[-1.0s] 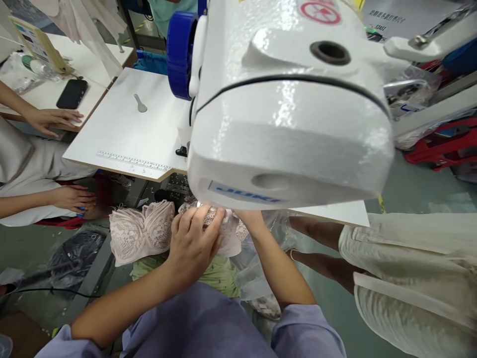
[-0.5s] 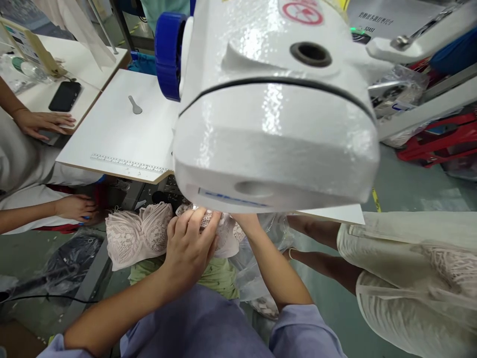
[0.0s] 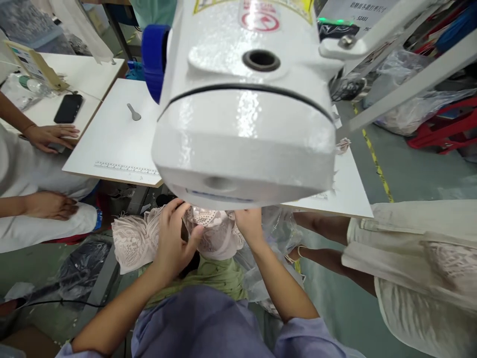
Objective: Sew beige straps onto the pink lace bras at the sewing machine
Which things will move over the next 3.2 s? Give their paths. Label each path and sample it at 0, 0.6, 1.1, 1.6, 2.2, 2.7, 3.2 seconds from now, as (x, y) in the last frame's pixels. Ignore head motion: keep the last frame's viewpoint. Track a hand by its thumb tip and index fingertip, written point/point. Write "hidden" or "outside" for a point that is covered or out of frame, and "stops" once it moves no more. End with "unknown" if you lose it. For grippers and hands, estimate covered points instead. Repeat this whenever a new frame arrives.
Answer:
pink lace bra with beige strap: (216, 234) (211, 235) (212, 234) (224, 256) (223, 287) (216, 281) (217, 279)
left hand: (199, 224)/(191, 204) (198, 218)/(195, 212) (195, 221)/(192, 213) (200, 234)/(200, 241) (215, 242)/(207, 257) (200, 249)/(196, 260) (199, 248)/(192, 260)
right hand: (231, 195)/(230, 190) (226, 215)/(228, 208) (218, 212)/(225, 204) (227, 227)/(224, 223) (218, 281)/(212, 277) (263, 111)/(301, 87) (282, 83)/(295, 82)

